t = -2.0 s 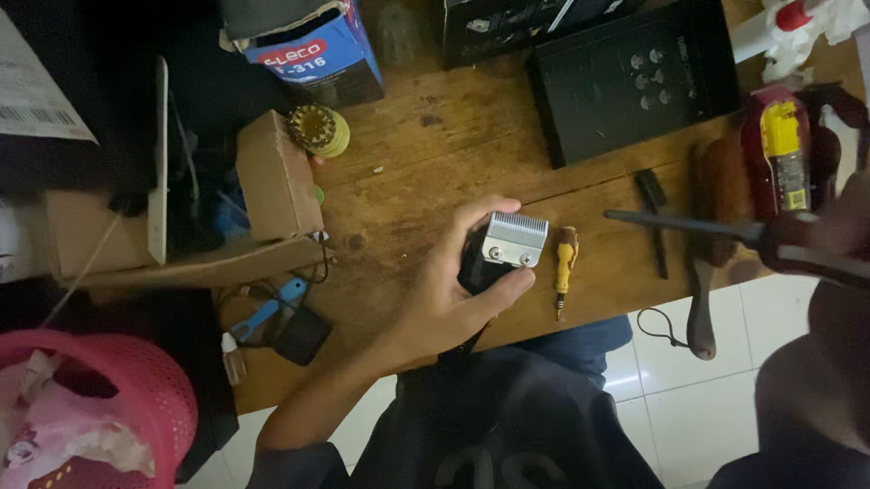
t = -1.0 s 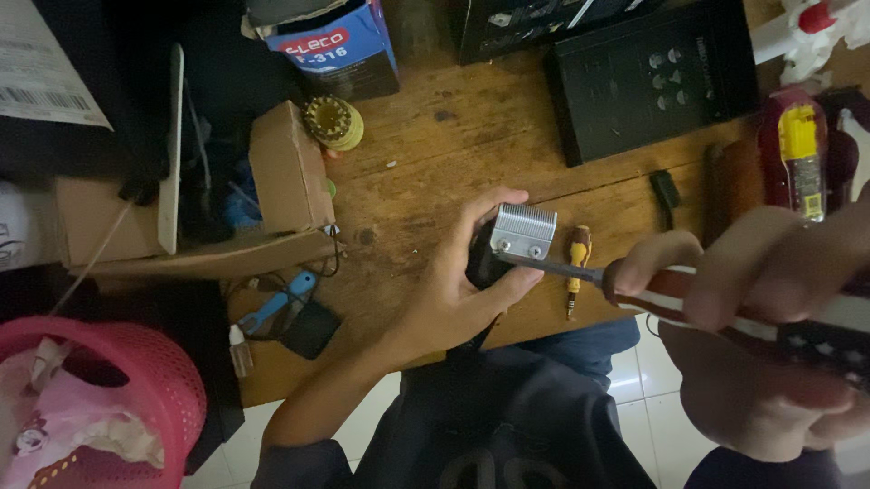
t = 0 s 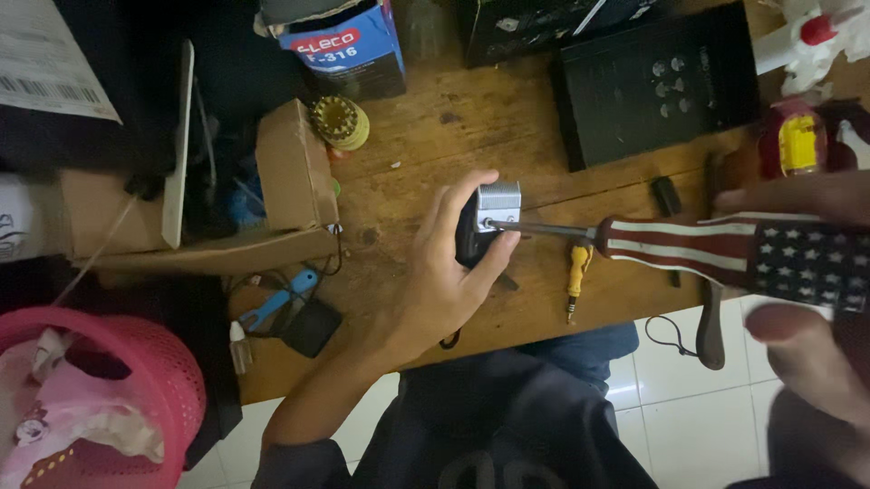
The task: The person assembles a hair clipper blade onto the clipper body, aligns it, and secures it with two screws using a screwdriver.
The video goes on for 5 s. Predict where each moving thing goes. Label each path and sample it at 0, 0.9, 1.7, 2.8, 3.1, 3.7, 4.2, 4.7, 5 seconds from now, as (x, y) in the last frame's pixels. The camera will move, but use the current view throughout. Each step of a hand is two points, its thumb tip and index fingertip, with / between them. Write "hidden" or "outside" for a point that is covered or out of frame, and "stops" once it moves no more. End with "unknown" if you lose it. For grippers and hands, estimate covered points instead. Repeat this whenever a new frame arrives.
stars-and-stripes screwdriver: (680, 250) (682, 280) (662, 278) (675, 288) (679, 287) (663, 279) (660, 286) (661, 294) (654, 308)
small silver screw: (487, 223) (489, 222) (489, 221) hidden hidden hidden hidden (499, 240) hidden
left hand: (514, 236)/(492, 173) (504, 232)/(492, 171) (499, 229)/(491, 175) (507, 241)/(505, 189) (506, 243)/(507, 191) (501, 237)/(495, 186) (509, 236)/(502, 185) (513, 251)/(506, 193) (502, 258)/(493, 206)
right hand: (733, 317)/(775, 205) (736, 332)/(768, 246) (735, 362)/(734, 320) (758, 331)/(746, 302) (732, 347)/(742, 303) (735, 340)/(751, 270) (737, 348)/(746, 303) (707, 359)/(703, 318) (707, 373)/(698, 328)

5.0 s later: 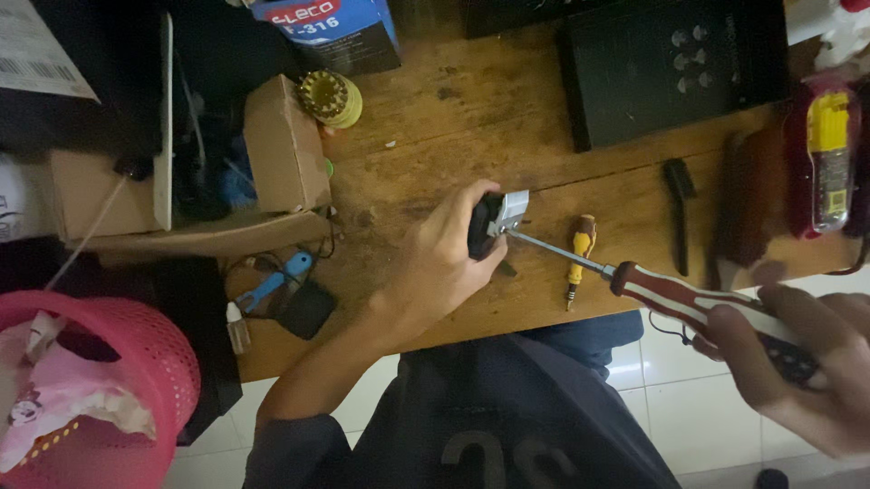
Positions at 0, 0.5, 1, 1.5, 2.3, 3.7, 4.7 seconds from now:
black hair clipper with silver blade: (493, 223) (495, 222) (493, 222) (476, 222) (477, 237) (479, 225) (494, 246)
stars-and-stripes screwdriver: (663, 293) (651, 290) (655, 307) (628, 297) (649, 292) (644, 245) (644, 245)
large wooden brush with brown bristles: (744, 215) (744, 215) (744, 215) (744, 215) (744, 215) (744, 215) (551, 304)
small silver screw: hidden hidden hidden hidden (478, 240) (473, 209) (491, 254)
left hand: (502, 240)/(492, 185) (496, 244)/(490, 187) (488, 248)/(485, 188) (481, 235)/(474, 186) (493, 255)/(487, 199) (520, 238)/(512, 194) (521, 295)/(515, 215)
right hand: (717, 363)/(709, 316) (705, 330)/(725, 292) (677, 363)/(713, 330) (660, 343)/(679, 303) (678, 357)/(696, 310) (716, 266)/(770, 247) (594, 327)/(589, 279)

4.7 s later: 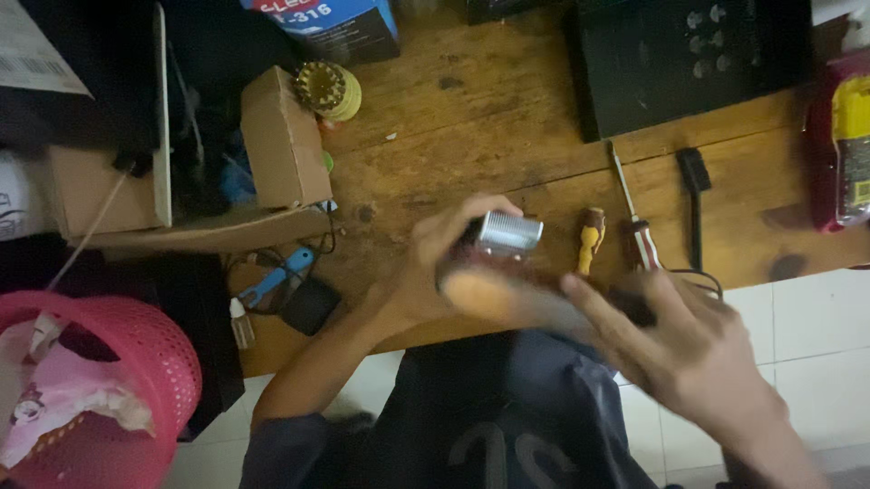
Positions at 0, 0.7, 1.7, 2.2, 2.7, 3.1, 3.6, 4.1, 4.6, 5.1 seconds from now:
black hair clipper with silver blade: (492, 242) (494, 252) (488, 249) (490, 244) (486, 242) (481, 238) (484, 238) (487, 233) (488, 236) (472, 215)
stars-and-stripes screwdriver: (640, 236) (640, 236) (640, 236) (640, 236) (640, 236) (640, 236) (696, 236) (646, 338) (652, 331) (629, 314)
large wooden brush with brown bristles: (551, 302) (608, 192) (674, 164) (784, 248) (767, 220) (746, 220) stops
small silver screw: (488, 250) (486, 261) (480, 257) (481, 248) (477, 245) (470, 241) (477, 242) (481, 241) (488, 245) (475, 226)
left hand: (519, 292)/(514, 210) (512, 277)/(505, 217) (507, 268)/(503, 213) (513, 256)/(507, 205) (512, 254)/(508, 205) (509, 254)/(502, 204) (509, 251)/(500, 199) (511, 242)/(496, 190) (513, 248)/(495, 193) (487, 222)/(469, 175)
right hand: (598, 325)/(592, 275) (626, 250)/(658, 193) (675, 232)/(715, 191) (811, 264)/(791, 256) (789, 242)/(788, 230) (807, 241)/(805, 230) (698, 284)/(712, 254) (669, 371)/(733, 353) (679, 360)/(742, 333) (640, 384)/(694, 332)

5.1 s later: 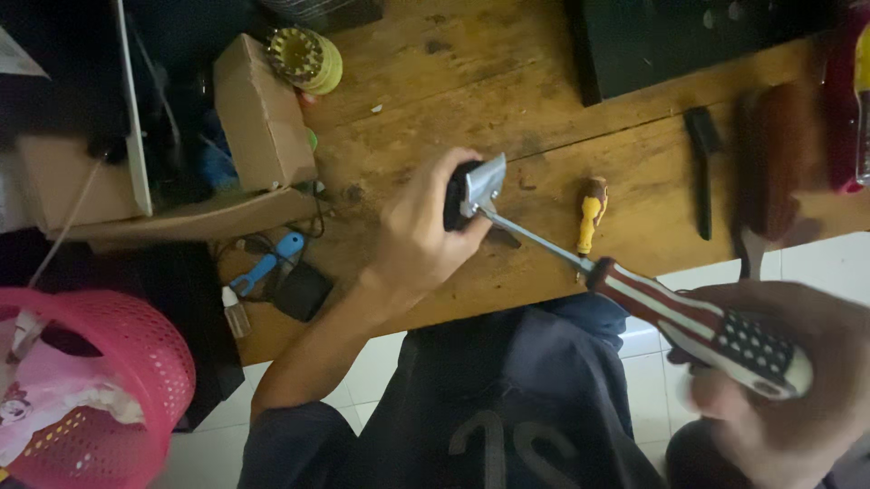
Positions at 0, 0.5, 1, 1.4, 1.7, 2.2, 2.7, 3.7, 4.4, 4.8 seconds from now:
black hair clipper with silver blade: (470, 194) (470, 192) (481, 198) (477, 198) (474, 198) (458, 208) (452, 205) (464, 217) (475, 223) (487, 227)
stars-and-stripes screwdriver: (646, 297) (643, 294) (656, 298) (661, 297) (649, 303) (773, 244) (681, 218) (660, 190) stops
large wooden brush with brown bristles: (768, 190) (768, 190) (768, 190) (768, 190) (768, 190) (768, 190) (768, 190) (768, 190) (822, 213) (609, 264)
left hand: (487, 201)/(467, 151) (482, 206)/(462, 149) (491, 216)/(477, 157) (496, 209)/(472, 150) (493, 207)/(473, 156) (498, 204)/(487, 168) (495, 202)/(488, 172) (504, 216)/(488, 170) (512, 232)/(498, 180) (517, 242)/(505, 180)
right hand: (652, 367)/(708, 311) (697, 365)/(718, 342) (722, 346)/(761, 299) (682, 377)/(712, 329) (692, 358)/(722, 346) (769, 302)/(797, 288) (695, 247)/(734, 235) (789, 261)/(789, 239) (823, 258)/(798, 269) (619, 307)/(647, 260)

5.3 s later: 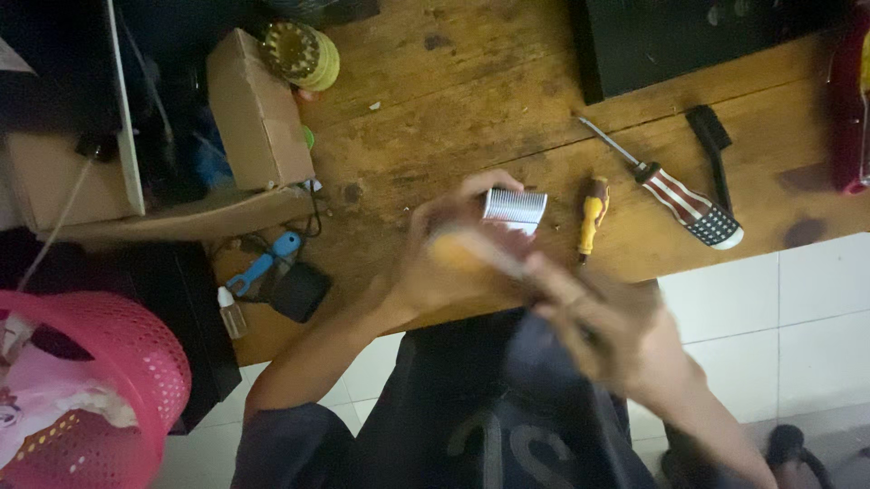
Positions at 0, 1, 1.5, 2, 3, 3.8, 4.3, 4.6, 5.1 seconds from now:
black hair clipper with silver blade: (506, 219) (484, 253) (502, 256) (510, 222) (502, 239) (463, 216) stops
large wooden brush with brown bristles: (523, 268) (572, 236) (610, 194) (554, 267) (650, 162) (808, 179) (803, 186) stops
left hand: (525, 289)/(520, 200) (520, 280)/(521, 214) (515, 291)/(524, 224) (518, 298)/(531, 218) (521, 264)/(526, 208) (503, 222)/(494, 174) (506, 228)/(499, 177) stops
right hand: (560, 296)/(557, 238) (590, 276)/(582, 229) (627, 238)/(632, 181) (600, 307)/(591, 245) (650, 216)/(683, 160) (780, 260)/(782, 205) (798, 268)/(799, 218) (742, 250)/(744, 225) (679, 222)/(705, 201)

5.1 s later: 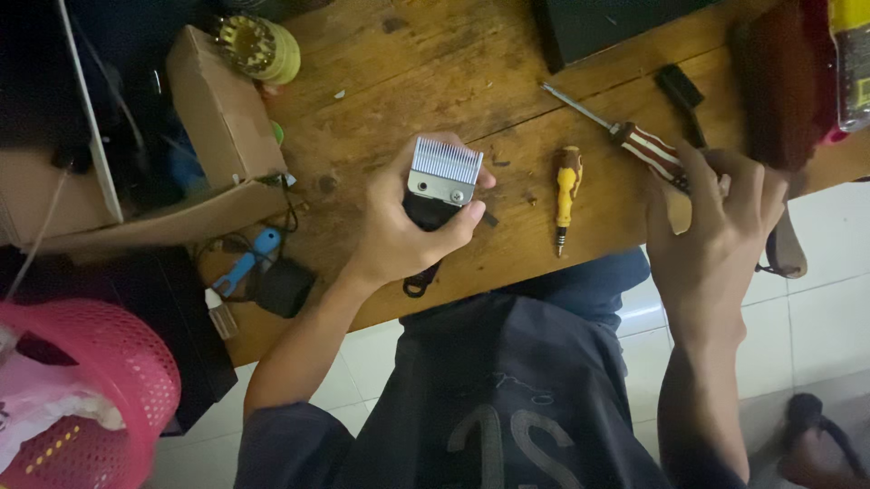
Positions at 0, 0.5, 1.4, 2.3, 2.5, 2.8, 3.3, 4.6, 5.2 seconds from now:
black hair clipper with silver blade: (435, 198) (434, 195) (438, 195) (457, 201) (470, 210) (466, 213) (464, 208) (476, 218) (475, 217)
stars-and-stripes screwdriver: (642, 145) (634, 148) (569, 216) (615, 241) (598, 267) (527, 263) (515, 259) (524, 234) (531, 230)
small silver screw: (531, 202) (531, 202) hidden (539, 228) (508, 225) hidden hidden hidden hidden
left hand: (478, 209)/(468, 155) (479, 204)/(467, 152) (480, 207)/(470, 154) (494, 220)/(486, 163) (503, 229)/(497, 172) (511, 250)/(504, 173) (511, 243)/(498, 166) (515, 258)/(493, 218) (518, 262)/(509, 197)
right hand: (659, 187)/(683, 162) (651, 195)/(678, 159) (543, 219)/(565, 183) (546, 238)/(576, 211) (525, 244)/(565, 218) (479, 261)/(475, 229) (499, 250)/(484, 229) (494, 242)/(485, 211) (488, 232)/(490, 191)

